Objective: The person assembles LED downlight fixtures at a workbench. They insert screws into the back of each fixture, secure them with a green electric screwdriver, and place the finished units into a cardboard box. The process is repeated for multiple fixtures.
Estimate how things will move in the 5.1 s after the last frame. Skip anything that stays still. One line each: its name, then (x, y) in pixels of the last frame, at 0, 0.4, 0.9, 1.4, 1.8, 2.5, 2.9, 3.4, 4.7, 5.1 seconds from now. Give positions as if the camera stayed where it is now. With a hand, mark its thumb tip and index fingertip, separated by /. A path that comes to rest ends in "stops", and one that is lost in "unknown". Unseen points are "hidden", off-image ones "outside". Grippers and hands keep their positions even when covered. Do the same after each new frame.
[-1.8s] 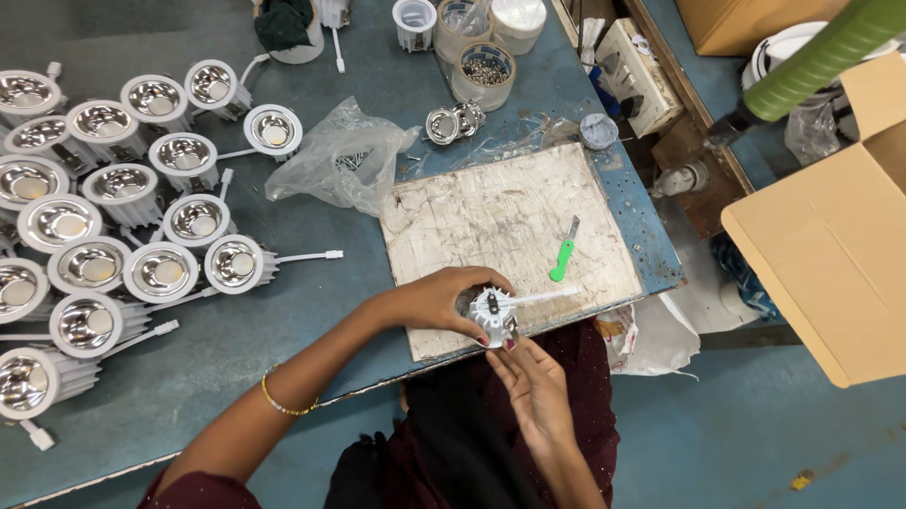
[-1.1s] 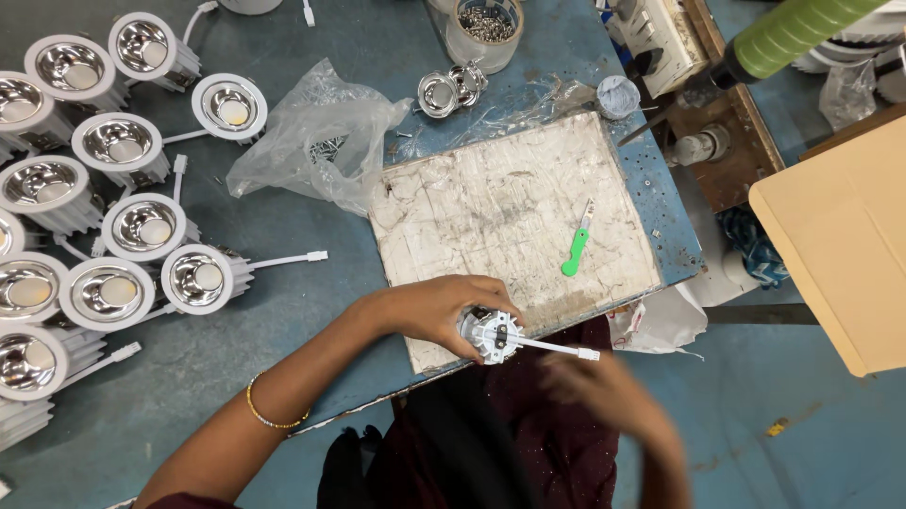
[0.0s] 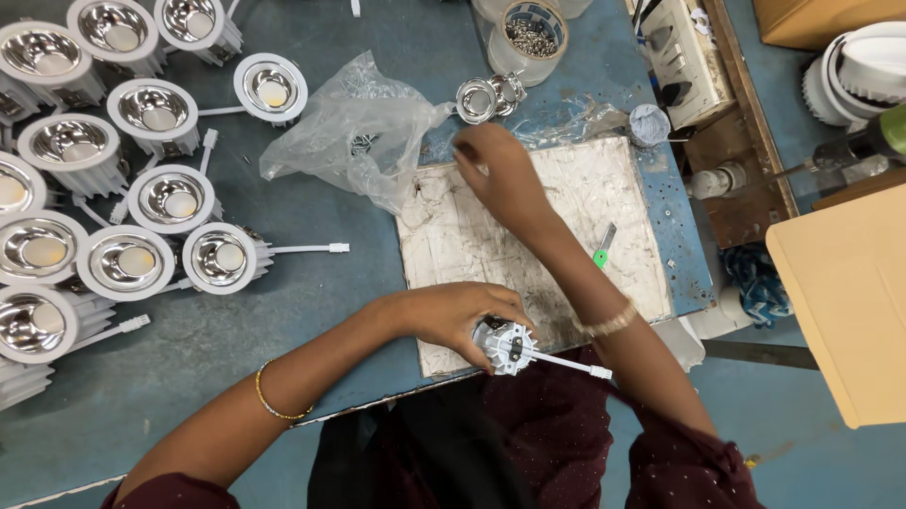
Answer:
green electric screwdriver: (871, 139) (871, 139) (871, 139) (871, 139) (871, 139) (871, 139) (871, 139) (871, 139) (764, 392) (759, 421)
left hand: (487, 378)/(535, 339) (488, 377)/(527, 331) (491, 374)/(516, 334) (490, 372)/(537, 331) (492, 372)/(537, 333) (485, 372)/(537, 336) (486, 372)/(537, 339) (488, 372)/(539, 339) (495, 366)/(545, 331) (497, 367)/(546, 330)
right hand: (456, 156)/(458, 144) (539, 331)/(534, 313) (536, 354)/(524, 329) (507, 191)/(495, 164) (463, 127)/(459, 120) (542, 380)/(544, 368) (521, 381)/(527, 374) (517, 387)/(519, 372) (900, 386)/(881, 350) (882, 424)/(791, 384)

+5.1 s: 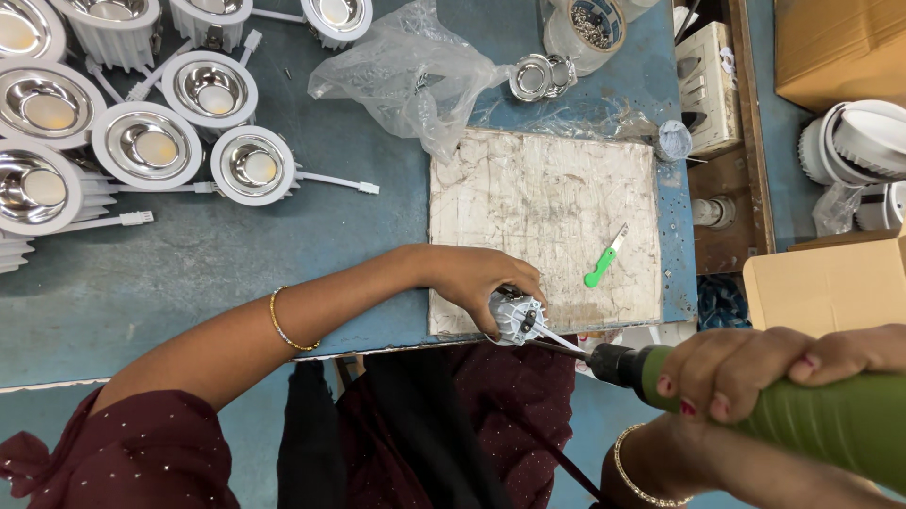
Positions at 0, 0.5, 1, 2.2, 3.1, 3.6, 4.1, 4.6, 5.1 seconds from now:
white LED downlight with cable: (517, 318) (519, 319) (520, 318) (517, 313) (515, 313) (542, 336) (426, 446) (445, 377) (321, 113)
green electric screwdriver: (786, 399) (751, 382) (701, 393) (843, 357) hidden outside hidden hidden hidden
left hand: (490, 340)/(542, 314) (491, 343)/(544, 317) (491, 341)/(542, 315) (492, 333)/(540, 306) (489, 330)/(538, 303) (493, 238)/(517, 229) (374, 163)/(410, 194) (355, 150)/(353, 138) (252, 16)/outside
right hand: (857, 426)/(787, 382) (810, 404)/(767, 366) (727, 420)/(715, 382) outside/(753, 263) (904, 294)/(709, 256) outside (704, 209)/(714, 185) (405, 206)/(406, 164) (513, 221)/(503, 208)

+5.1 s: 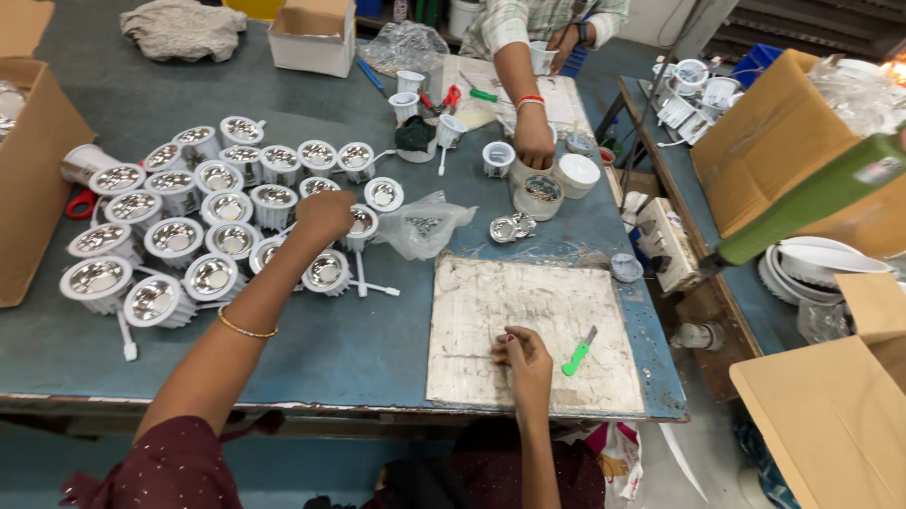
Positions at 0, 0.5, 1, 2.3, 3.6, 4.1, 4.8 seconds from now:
white LED downlight with cable: (360, 223) (384, 206) stops
empty white housing: (497, 158) (497, 158) (503, 162) (476, 367) (574, 218) stops
white LED housing with cable: (450, 130) (450, 130) (450, 130) (450, 130) (450, 130) (502, 114) (485, 394)
chrome reflector cup: (503, 229) (503, 229) (503, 229) (522, 355) (531, 322) (535, 319) (548, 347)
left hand: (341, 215)/(348, 207) (438, 180)/(429, 160) (516, 163)/(506, 155) (475, 408)/(468, 343) (526, 140)/(504, 101) (516, 135)/(493, 123) (478, 432)/(468, 397)
right hand: (509, 336)/(502, 328) (500, 344)/(493, 339) (506, 349)/(499, 346) (532, 390)/(532, 372) (527, 347)/(527, 343) (527, 343)/(527, 339) (549, 377)/(546, 367)

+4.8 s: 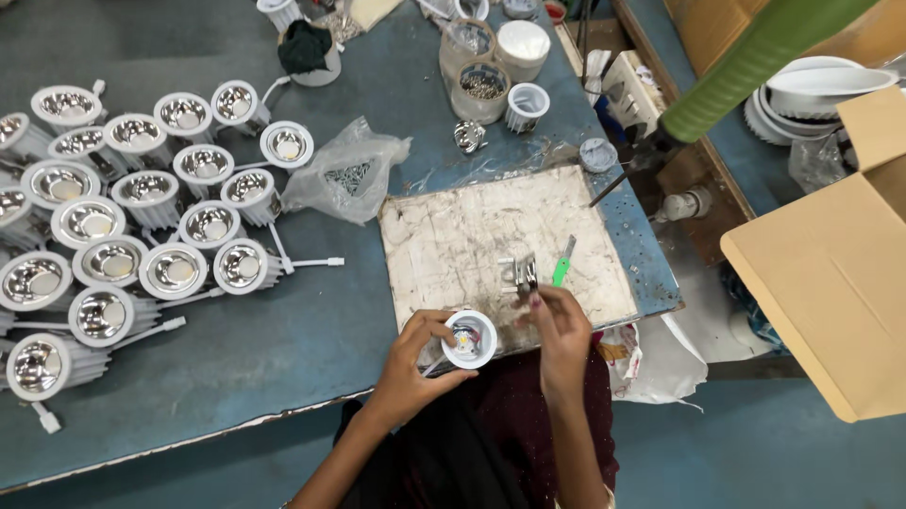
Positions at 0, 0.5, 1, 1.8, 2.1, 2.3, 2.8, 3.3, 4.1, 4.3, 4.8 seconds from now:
chrome reflector cup: (522, 277) (478, 337) (475, 337) (466, 322) hidden hidden hidden hidden hidden hidden hidden
left hand: (470, 375)/(451, 344) (477, 370)/(446, 317) (478, 371)/(449, 316) (474, 358)/(453, 298) (471, 360)/(464, 302) (466, 356)/(458, 302) (453, 353)/(461, 304) (462, 355)/(459, 325) (463, 331)/(459, 326) (461, 341)/(462, 305) (443, 363)/(487, 333)
right hand: (533, 299)/(528, 289) (484, 367)/(484, 349) (489, 368)/(476, 347) (476, 360)/(460, 320) (478, 358)/(463, 319) (475, 359)/(461, 318) (480, 356)/(489, 309) (488, 355)/(488, 327) (490, 366)/(491, 352) (488, 369)/(495, 358) (474, 381)/(484, 375)

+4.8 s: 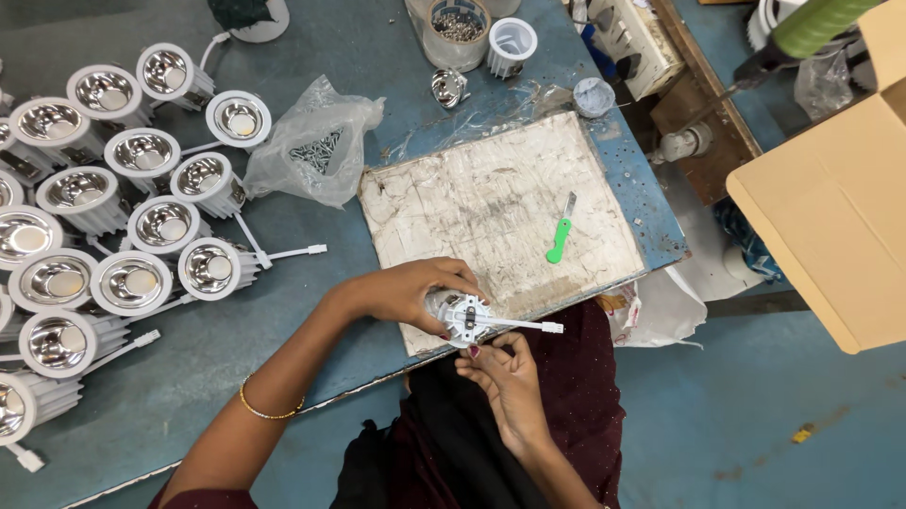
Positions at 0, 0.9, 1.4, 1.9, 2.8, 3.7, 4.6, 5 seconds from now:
white LED housing with cable: (463, 317) (469, 315) (478, 309) (482, 307) (484, 307) (483, 307) (483, 316) (486, 314)
chrome reflector cup: (449, 88) (449, 88) (474, 66) (495, 97) stops
bunch of small screws: hidden hidden hidden hidden hidden (491, 167) (467, 173) (467, 173)
left hand: (444, 339)/(487, 302) (459, 344)/(495, 299) (468, 340)/(501, 292) (470, 340)/(504, 291) (472, 340)/(507, 288) (472, 341)/(506, 291) stops
right hand: (477, 350)/(487, 342) (479, 146)/(476, 129) (485, 54)/(493, 53) (413, 130)/(404, 117) (356, 141)/(348, 136) (501, 151)/(492, 143) (501, 304)/(497, 287) (500, 305)/(496, 291)

